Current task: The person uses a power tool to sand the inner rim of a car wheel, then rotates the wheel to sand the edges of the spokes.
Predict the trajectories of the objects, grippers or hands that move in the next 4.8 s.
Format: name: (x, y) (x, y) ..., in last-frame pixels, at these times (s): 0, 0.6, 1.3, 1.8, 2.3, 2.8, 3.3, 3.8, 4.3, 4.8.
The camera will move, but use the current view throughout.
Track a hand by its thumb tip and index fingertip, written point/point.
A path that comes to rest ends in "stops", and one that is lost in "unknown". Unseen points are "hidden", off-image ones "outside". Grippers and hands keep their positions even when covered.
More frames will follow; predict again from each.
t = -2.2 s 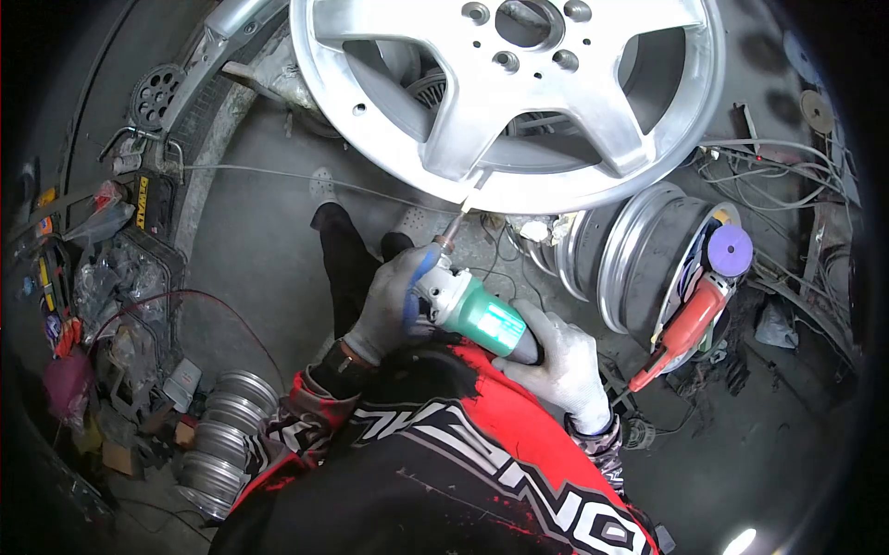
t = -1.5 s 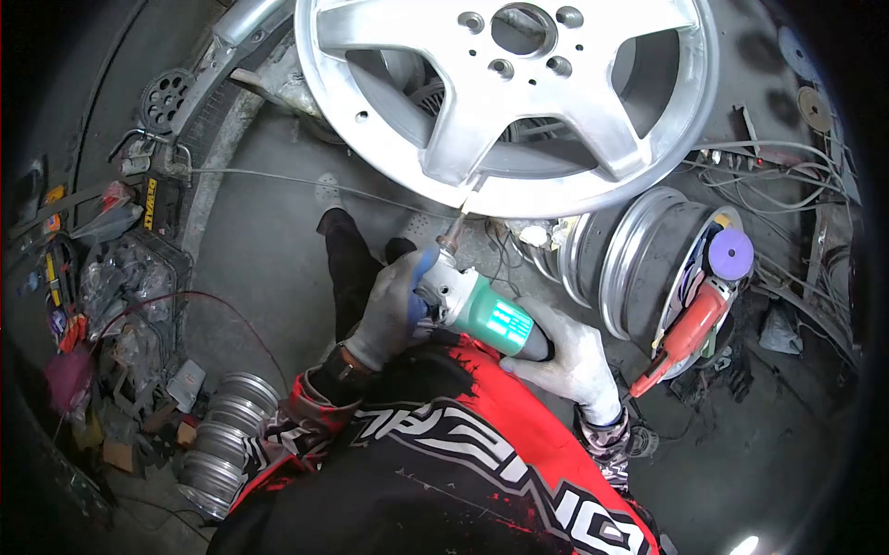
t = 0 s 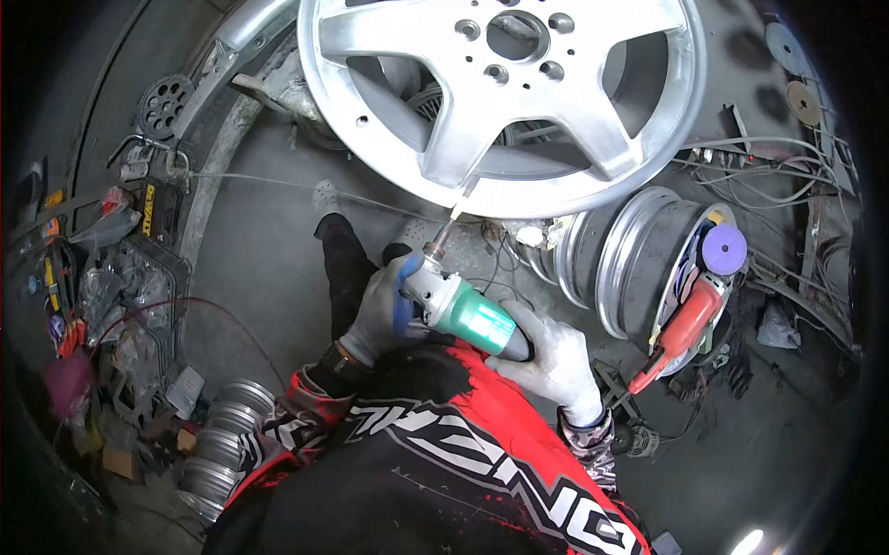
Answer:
green angle grinder with sanding bit: (461, 309) (476, 308) (488, 307) (481, 308) (458, 307) (468, 311) (461, 311) (464, 312) (470, 310) (473, 309)
left hand: (439, 309)/(419, 253) (424, 252)/(449, 259) (444, 276)/(444, 246) (455, 305)/(438, 244) (423, 278)/(414, 239) (416, 251)/(440, 254) (411, 249)/(437, 259) (414, 251)/(439, 258) (447, 320)/(430, 250) (447, 318)/(431, 247)
right hand: (496, 359)/(510, 301) (507, 359)/(521, 298) (515, 359)/(529, 298) (511, 357)/(524, 296) (486, 352)/(501, 296) (493, 355)/(509, 301) (490, 356)/(504, 302) (491, 356)/(504, 300) (495, 357)/(509, 297) (498, 359)/(511, 297)

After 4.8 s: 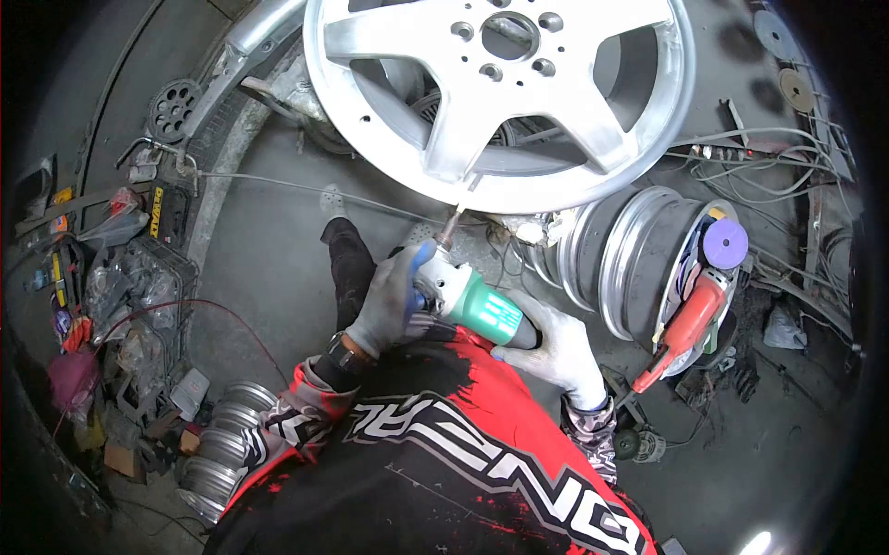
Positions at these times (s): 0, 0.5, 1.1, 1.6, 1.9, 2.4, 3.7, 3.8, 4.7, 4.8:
green angle grinder with sanding bit: (474, 301) (479, 300) (495, 301) (480, 296) (493, 298) (492, 297) (497, 294) (493, 294) (490, 292) (497, 293)
left hand: (448, 310)/(432, 240) (443, 283)/(437, 241) (444, 249)/(457, 250) (439, 266)/(435, 236) (443, 252)/(455, 242) (439, 250)/(458, 242) (450, 248)/(461, 234) (447, 249)/(456, 229) (442, 240)/(456, 227) (449, 241)/(463, 228)
right hand: (498, 350)/(511, 289) (503, 348)/(516, 287) (514, 350)/(530, 290) (500, 344)/(513, 281) (509, 348)/(525, 285) (509, 348)/(524, 285) (512, 348)/(528, 286) (509, 348)/(524, 285) (509, 345)/(523, 281) (516, 344)/(529, 282)

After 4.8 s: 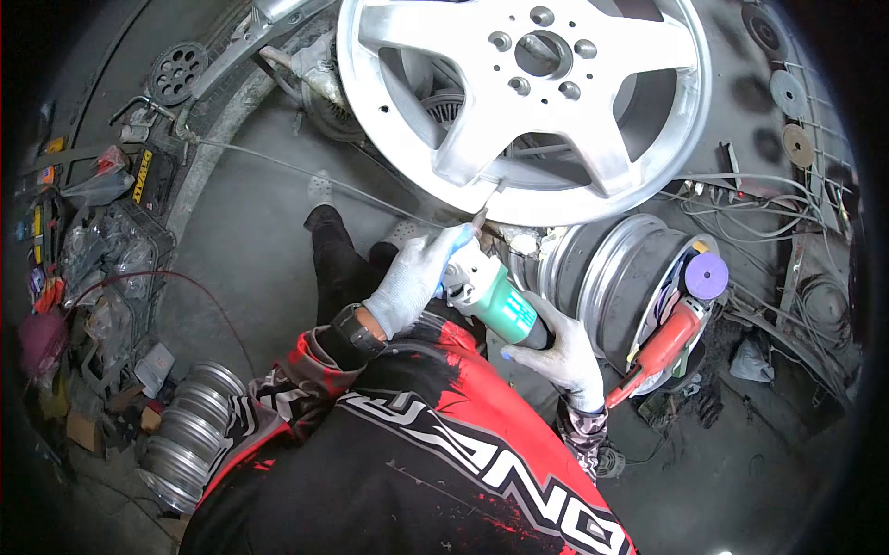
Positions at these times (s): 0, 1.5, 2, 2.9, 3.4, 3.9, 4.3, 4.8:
green angle grinder with sanding bit: (495, 298) (463, 304) (445, 305) (427, 302) (442, 306) (423, 305) (430, 302) (459, 312)
left hand: (455, 242)/(469, 231) (421, 240)/(438, 253) (412, 256)/(426, 247) (397, 274)/(405, 246) (409, 277)/(418, 245) (392, 253)/(411, 253) (398, 274)/(407, 242) (428, 259)/(445, 259)
right hand: (507, 349)/(525, 291) (482, 354)/(503, 297) (464, 355)/(486, 301) (452, 354)/(476, 303) (461, 359)/(488, 308) (446, 358)/(469, 305) (453, 354)/(476, 303) (473, 360)/(499, 312)

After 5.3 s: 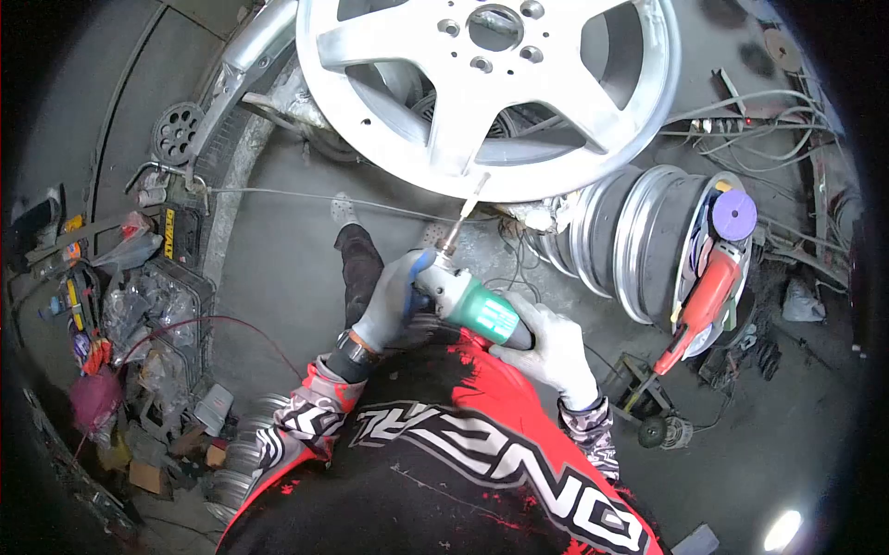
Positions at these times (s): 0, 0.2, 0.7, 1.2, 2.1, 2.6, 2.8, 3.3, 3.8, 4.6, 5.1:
green angle grinder with sanding bit: (468, 302) (494, 303) (496, 301) (475, 300) (505, 305) (465, 303) (462, 304) (518, 303) (487, 303) (527, 302) (502, 303)
left hand: (425, 262)/(439, 255) (459, 291)/(454, 249) (455, 273)/(456, 252) (436, 280)/(439, 255) (461, 274)/(466, 253) (421, 269)/(433, 258) (437, 294)/(431, 261) (473, 280)/(481, 251) (445, 276)/(452, 264) (486, 287)/(489, 263) (448, 262)/(466, 263)
right hand: (497, 347)/(510, 291) (511, 349)/(527, 292) (514, 349)/(529, 291) (502, 344)/(513, 286) (523, 350)/(540, 295) (493, 346)/(505, 290) (494, 346)/(503, 288) (541, 352)/(556, 294) (519, 344)/(525, 285) (552, 347)/(564, 288) (533, 344)/(539, 287)

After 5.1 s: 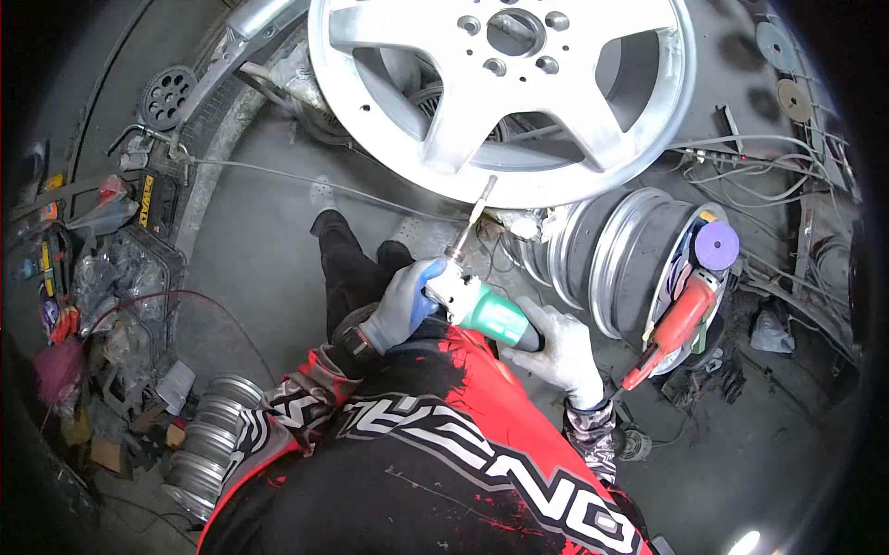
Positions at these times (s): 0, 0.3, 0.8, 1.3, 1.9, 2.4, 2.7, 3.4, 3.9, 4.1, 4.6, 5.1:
green angle grinder with sanding bit: (481, 307) (506, 310) (466, 307) (524, 309) (486, 302) (498, 302) (523, 302) (518, 300) (494, 295) (508, 296) (503, 293) (546, 292)
left hand: (430, 260)/(448, 263) (461, 271)/(471, 269) (429, 291)/(428, 260) (481, 283)/(492, 253) (435, 253)/(456, 258) (445, 252)/(464, 257) (479, 288)/(485, 248) (478, 270)/(482, 250) (445, 253)/(460, 250) (458, 256)/(472, 253) (455, 249)/(470, 249) (500, 273)/(506, 231)
right hand: (508, 351)/(521, 295) (527, 356)/(544, 301) (495, 352)/(507, 294) (539, 358)/(559, 300) (516, 348)/(524, 287) (526, 347)/(537, 286) (542, 352)/(556, 292) (544, 348)/(554, 288) (527, 340)/(531, 280) (540, 344)/(546, 281) (535, 341)/(542, 278) (566, 346)/(577, 283)

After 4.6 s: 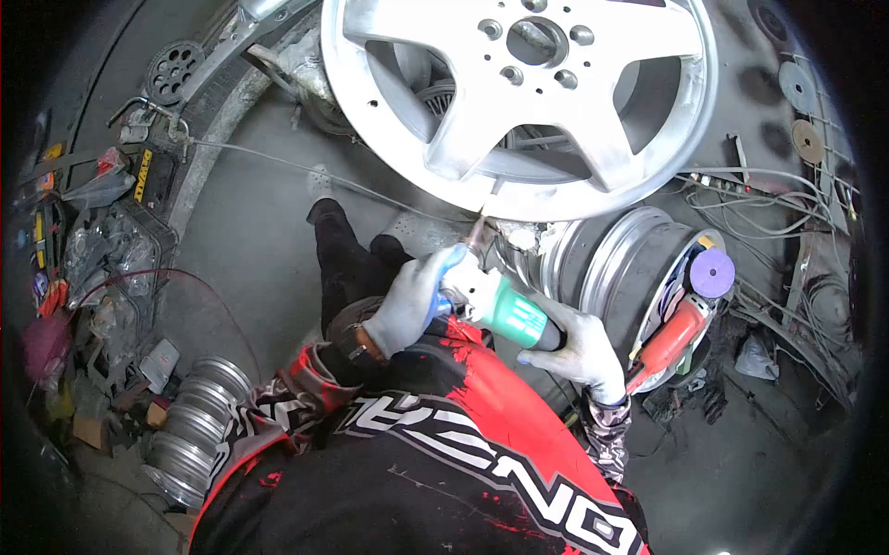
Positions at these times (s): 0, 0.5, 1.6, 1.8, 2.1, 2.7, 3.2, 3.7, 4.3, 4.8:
green angle grinder with sanding bit: (497, 305) (540, 308) (497, 297) (521, 297) (530, 298) (541, 300) (514, 297) (492, 296) (498, 301) (524, 309)
left hand: (453, 257)/(468, 257) (496, 285)/(506, 243) (451, 239)/(466, 251) (481, 245)/(492, 244) (486, 262)/(495, 231) (504, 273)/(509, 232) (471, 243)/(481, 245) (450, 243)/(461, 252) (448, 245)/(467, 252) (473, 252)/(489, 257)
right hand: (525, 355)/(537, 293) (555, 363)/(571, 301) (527, 349)/(535, 285) (543, 352)/(555, 289) (549, 353)/(561, 289) (554, 358)/(571, 293) (535, 355)/(548, 291) (519, 350)/(529, 285) (524, 356)/(535, 292) (542, 365)/(560, 304)

